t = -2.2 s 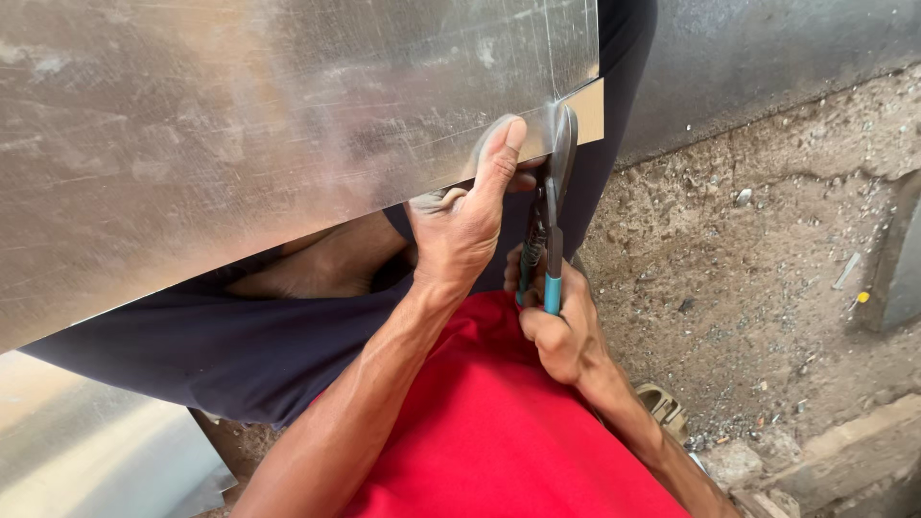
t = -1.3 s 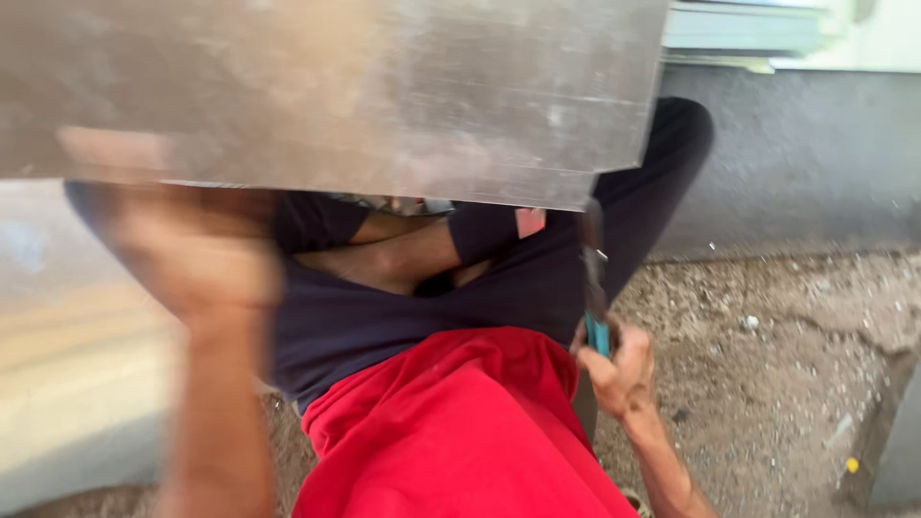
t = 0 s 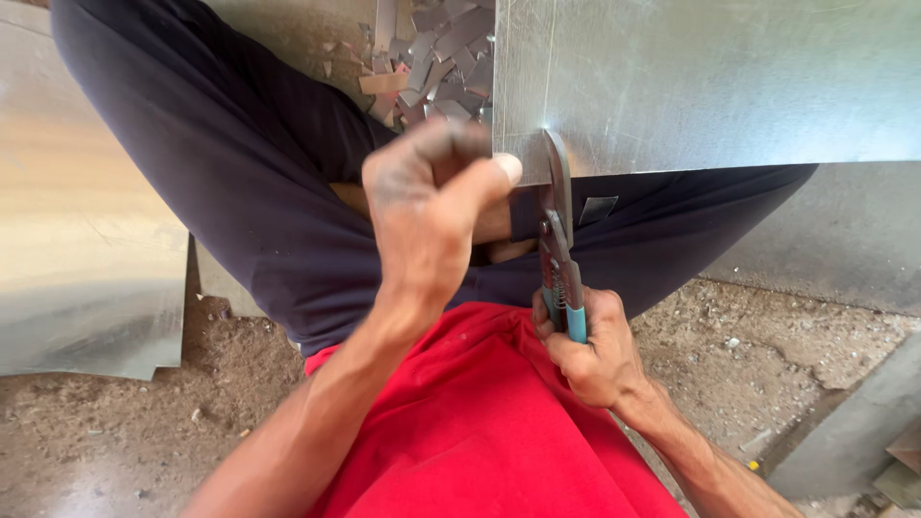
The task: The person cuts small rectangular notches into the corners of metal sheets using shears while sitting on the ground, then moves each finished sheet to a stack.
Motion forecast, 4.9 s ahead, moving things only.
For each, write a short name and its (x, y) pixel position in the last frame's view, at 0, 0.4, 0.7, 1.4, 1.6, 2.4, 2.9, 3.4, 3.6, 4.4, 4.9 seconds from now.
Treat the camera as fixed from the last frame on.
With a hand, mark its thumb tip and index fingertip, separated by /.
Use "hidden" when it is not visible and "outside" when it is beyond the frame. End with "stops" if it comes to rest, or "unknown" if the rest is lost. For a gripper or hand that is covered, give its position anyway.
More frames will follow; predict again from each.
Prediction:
teal-handled metal shears: (558, 242) (620, 299) (693, 321) (698, 299) (669, 303) (572, 298) stops
silver metal sheet: (705, 83) (644, 99) (543, 41) (563, 56) outside outside (144, 67) outside outside stops
left hand: (508, 141)/(504, 148) (590, 134)/(588, 173) (742, 218)/(734, 206) (761, 242)/(759, 223) (776, 217)/(747, 207) (613, 137)/(597, 112) (115, 289)/(114, 275) outside outside (514, 141)/(508, 75) (505, 189)/(493, 126)
right hand: (557, 335)/(547, 327) (629, 376)/(590, 342) (641, 387)/(633, 319) (653, 362)/(650, 345) (666, 367)/(672, 349) (797, 190)/(778, 187) (378, 293)/(399, 302) (327, 343)/(324, 318) (531, 280)/(561, 260) (575, 229)/(596, 183) (577, 225)/(586, 193)

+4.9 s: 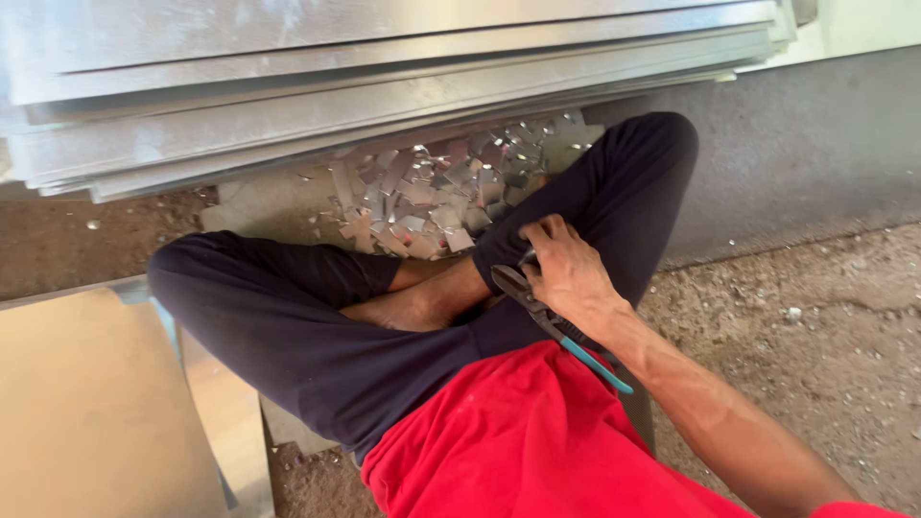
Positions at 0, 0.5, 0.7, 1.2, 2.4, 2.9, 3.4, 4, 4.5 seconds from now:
teal-handled metal shears: (551, 324) (551, 324) (569, 310) (524, 312) (526, 319) (537, 270) (432, 275) (409, 244) (450, 265)
silver metal sheet: (374, 23) outside outside (495, 13) (495, 13) outside (364, 20) (358, 57) (400, 56)
right hand: (526, 264)/(520, 237) (605, 379)/(607, 320) (614, 372)/(632, 318) (569, 394)/(588, 393) (552, 422)/(524, 387) (535, 347)/(524, 331) (489, 358)/(452, 313) (459, 331)/(439, 309) (498, 327)/(494, 320)

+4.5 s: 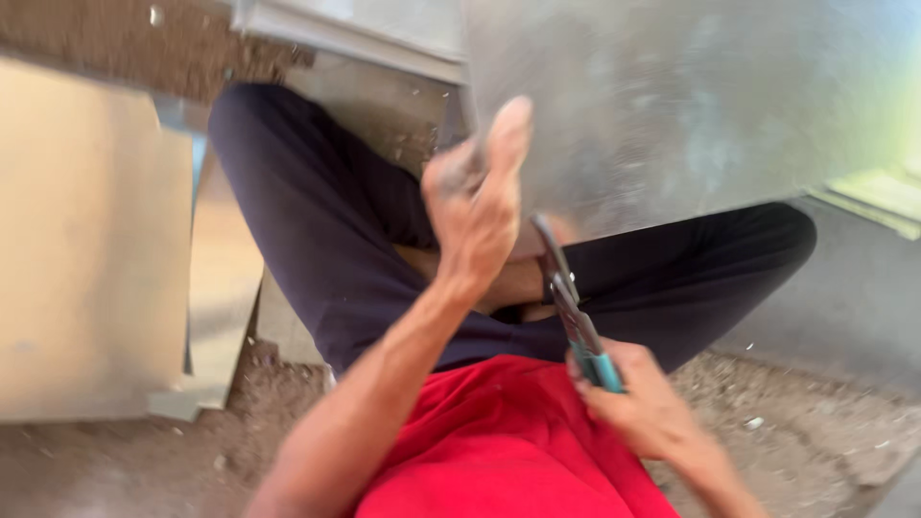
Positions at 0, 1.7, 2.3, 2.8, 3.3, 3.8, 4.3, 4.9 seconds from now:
teal-handled metal shears: (573, 309) (674, 339) (596, 320) (591, 299) (625, 334) (691, 329) stops
silver metal sheet: (684, 108) (547, 120) (743, 167) (718, 163) (720, 174) (623, 132) (628, 139) (587, 102)
left hand: (518, 121)/(512, 185) (489, 201)/(499, 186) (560, 234)/(565, 229) (556, 233)/(560, 229) (595, 166)/(593, 209) (740, 251)/(732, 245) (747, 258)/(745, 246) (690, 241)/(676, 232)
right hand: (591, 388)/(583, 376) (654, 402)/(652, 388) (598, 430)/(558, 361) (588, 391)/(576, 376) (648, 415)/(621, 388) (659, 406)/(645, 344) (666, 387)/(654, 375) (676, 390)/(671, 383)

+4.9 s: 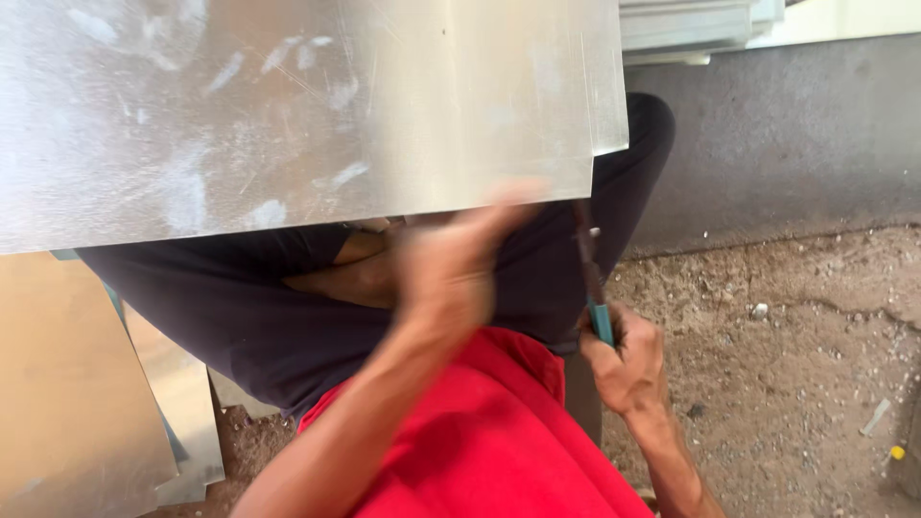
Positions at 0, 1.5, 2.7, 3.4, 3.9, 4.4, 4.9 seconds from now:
teal-handled metal shears: (593, 276) (410, 269) (587, 248) (636, 266) (576, 260) (426, 248) (441, 245)
silver metal sheet: (317, 108) (283, 104) (397, 139) (338, 147) (343, 125) (363, 94) (351, 96)
left hand: (484, 198)/(486, 192) (286, 223)/(295, 221) (560, 175)/(562, 157) (593, 155)/(600, 149) (169, 239)/(185, 224) (325, 191)/(332, 183) (312, 173)/(327, 186)
right hand: (591, 339)/(591, 333) (438, 352)/(432, 342) (565, 329)/(553, 275) (610, 330)/(604, 325) (570, 334)/(557, 329) (446, 344)/(419, 296) (462, 323)/(454, 317)

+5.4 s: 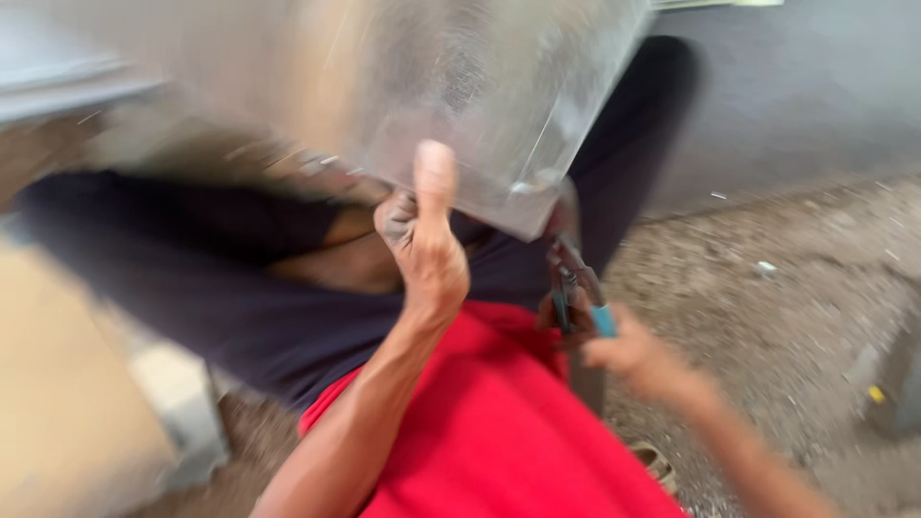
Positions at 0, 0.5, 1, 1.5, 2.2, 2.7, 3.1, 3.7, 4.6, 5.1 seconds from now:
teal-handled metal shears: (573, 273) (597, 238) (607, 250) (535, 303) (535, 303) (535, 303) (535, 303) (607, 325) (426, 263) (433, 271)
silver metal sheet: (403, 86) (349, 123) (348, 121) (272, 95) (201, 160) outside (24, 396) stops
silver metal sheet: hidden hidden hidden outside outside outside outside outside (535, 30) (518, 33)
left hand: (445, 159)/(465, 178) (577, 167)/(569, 148) (572, 177)/(567, 163) (599, 165)/(582, 162) (87, 426)/(74, 428) outside outside (288, 248)/(277, 219) (266, 225)/(277, 210) (197, 127)/(244, 200)
right hand: (591, 350)/(567, 311) (579, 343)/(557, 275) (603, 307)/(602, 291) (578, 324)/(590, 295) (397, 327)/(393, 300) outside (518, 321)/(549, 292) (569, 360)/(559, 348) (465, 363)/(431, 316) (463, 348)/(457, 346)

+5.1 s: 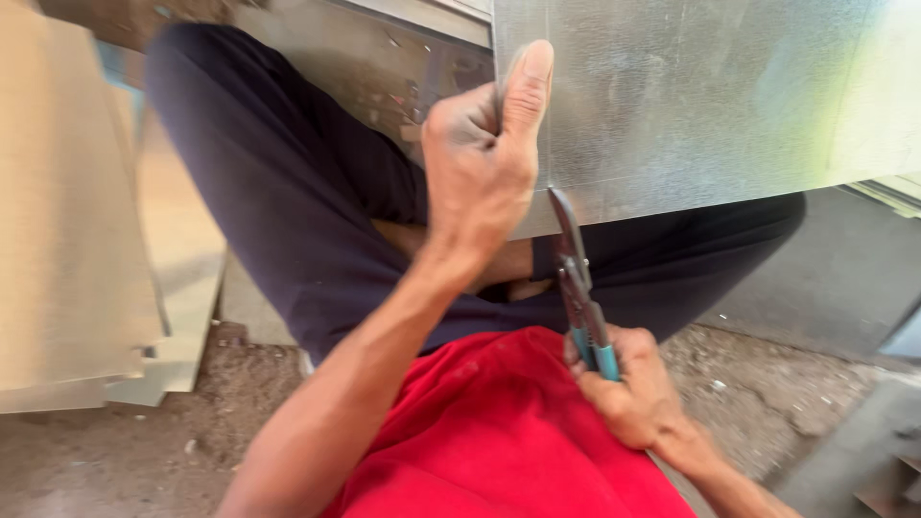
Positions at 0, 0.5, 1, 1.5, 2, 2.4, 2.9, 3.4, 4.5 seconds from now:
teal-handled metal shears: (578, 291) (689, 346) (690, 315) (694, 308) (670, 325) (580, 304) (580, 282) (586, 283) (667, 312)
silver metal sheet: (705, 104) (463, 86) (452, 109) (438, 89) (511, 86) (732, 119) (711, 132) (698, 123) (451, 86)
left hand: (533, 83)/(509, 164) (711, 239)/(704, 233) (735, 246)/(731, 229) (744, 222)/(728, 212) (217, 100)/(246, 43) (558, 211)/(558, 202) (551, 209)/(552, 206) (569, 74)/(539, 141) (731, 250)/(723, 232)
right hand: (583, 374)/(575, 369) (648, 415)/(634, 349) (660, 387)/(647, 325) (693, 371)/(689, 364) (645, 386)/(635, 380) (585, 419)/(544, 364) (579, 378)/(559, 352) (597, 367)/(590, 360) (639, 378)/(626, 361)

